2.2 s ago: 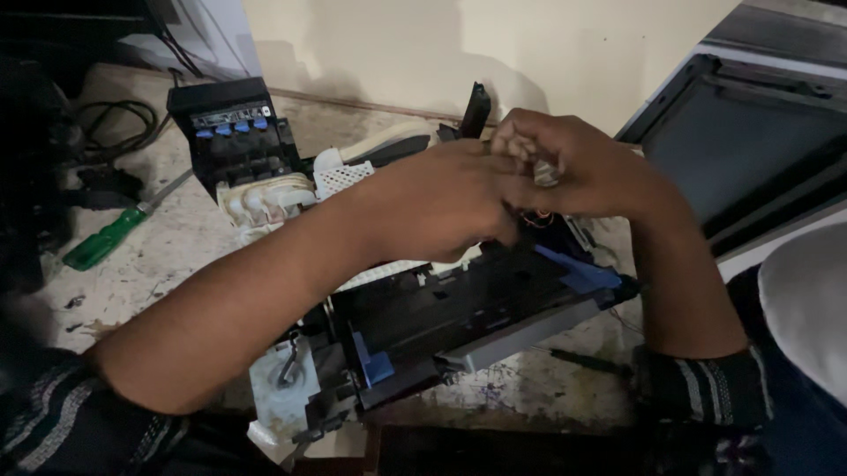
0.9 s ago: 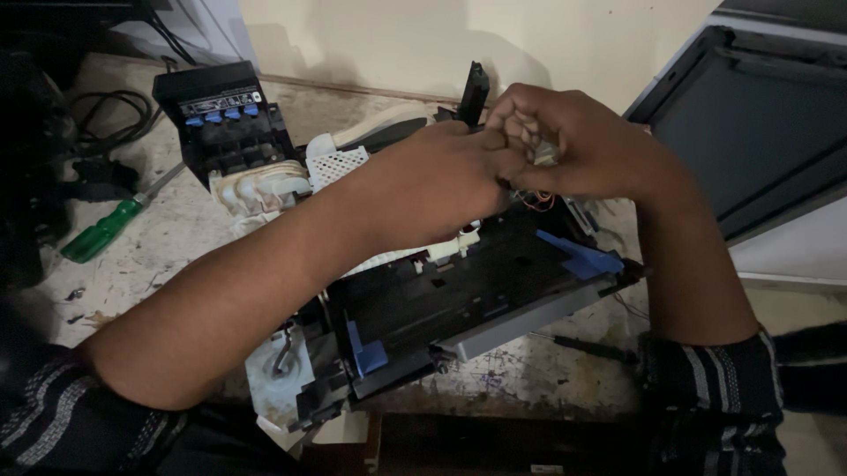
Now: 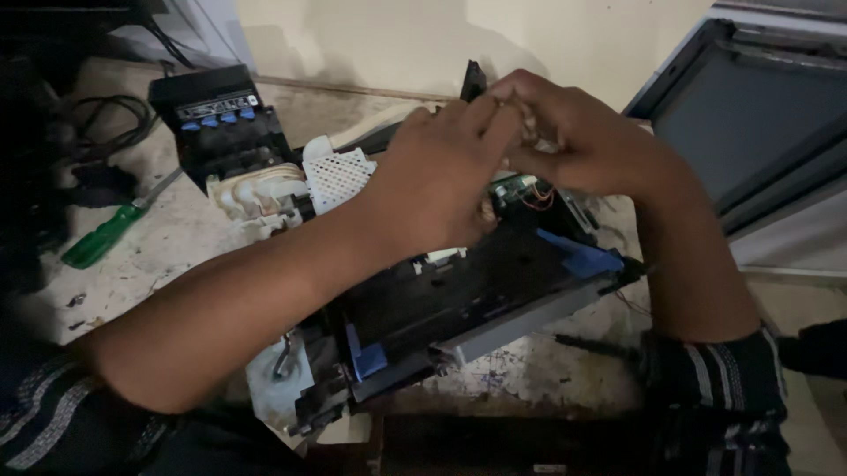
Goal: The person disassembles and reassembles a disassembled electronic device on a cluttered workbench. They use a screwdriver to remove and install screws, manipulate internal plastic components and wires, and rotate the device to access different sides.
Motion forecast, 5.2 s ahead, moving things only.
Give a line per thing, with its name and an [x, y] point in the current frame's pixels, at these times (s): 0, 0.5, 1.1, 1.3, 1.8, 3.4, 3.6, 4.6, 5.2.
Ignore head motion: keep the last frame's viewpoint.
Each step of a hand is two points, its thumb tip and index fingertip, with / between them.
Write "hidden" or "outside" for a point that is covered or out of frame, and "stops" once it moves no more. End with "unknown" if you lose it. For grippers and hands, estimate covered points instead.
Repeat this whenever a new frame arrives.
partly disassembled black printer: [404, 258] [403, 254] [383, 241] [388, 236] [346, 280] [348, 269] [343, 264] [342, 267] [359, 259]
left hand: [476, 220]/[504, 135] [454, 151]/[463, 83] [123, 146]/[57, 96] [123, 150]/[115, 97] [77, 169]/[104, 112] [249, 459]/[151, 386] [274, 465]/[173, 389] [291, 466]/[194, 389] [301, 444]/[185, 387]
right hand: [498, 158]/[483, 114] [502, 172]/[485, 135] [512, 381]/[551, 387] [402, 463]/[411, 458] outside/[366, 474] [450, 468]/[448, 451] [416, 415]/[410, 418] unknown

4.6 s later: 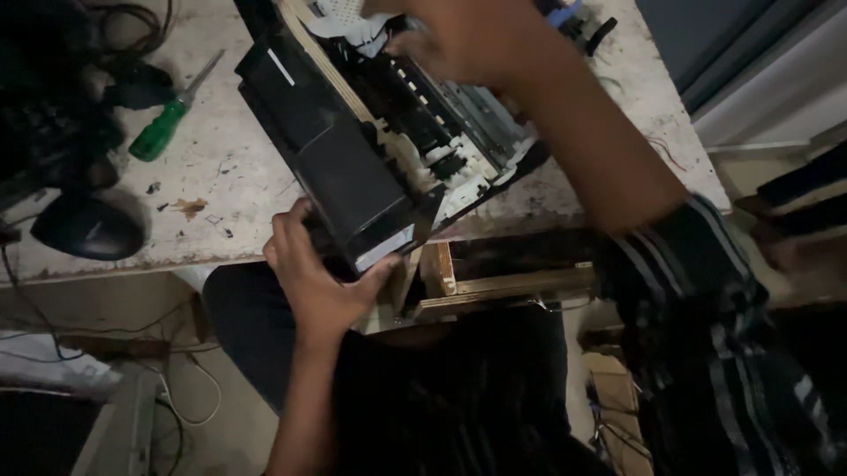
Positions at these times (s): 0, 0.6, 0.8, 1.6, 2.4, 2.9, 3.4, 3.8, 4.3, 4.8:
partly disassembled black printer: [404, 99] [412, 92] [398, 96] [410, 97] [427, 99] [409, 109] [467, 110] [466, 105] stops
left hand: [398, 257]/[310, 200] [392, 258]/[299, 206] [391, 261]/[301, 209] [403, 254]/[317, 201] [483, 283]/[403, 230] [570, 335]/[531, 245] [442, 276]/[350, 258] [374, 287]/[320, 238] [159, 179]/[154, 142] [93, 132]/[56, 132]

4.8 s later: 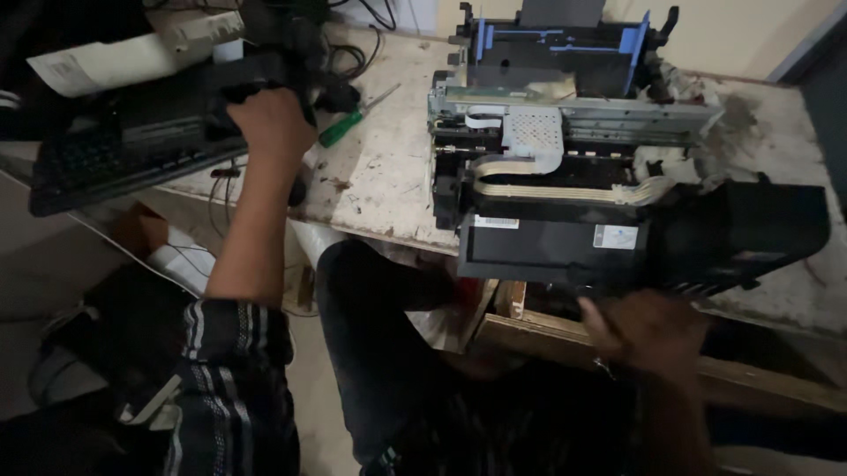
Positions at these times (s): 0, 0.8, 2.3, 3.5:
black power cable: [344, 61] [337, 66] [384, 61] [383, 47]
left hand: [308, 118]/[288, 113] [312, 137]/[306, 138] [451, 29]/[456, 47] [454, 49]/[451, 67]
right hand: [586, 301]/[605, 309] [670, 153]/[707, 129] [655, 160]/[691, 132] [634, 153]/[679, 127]

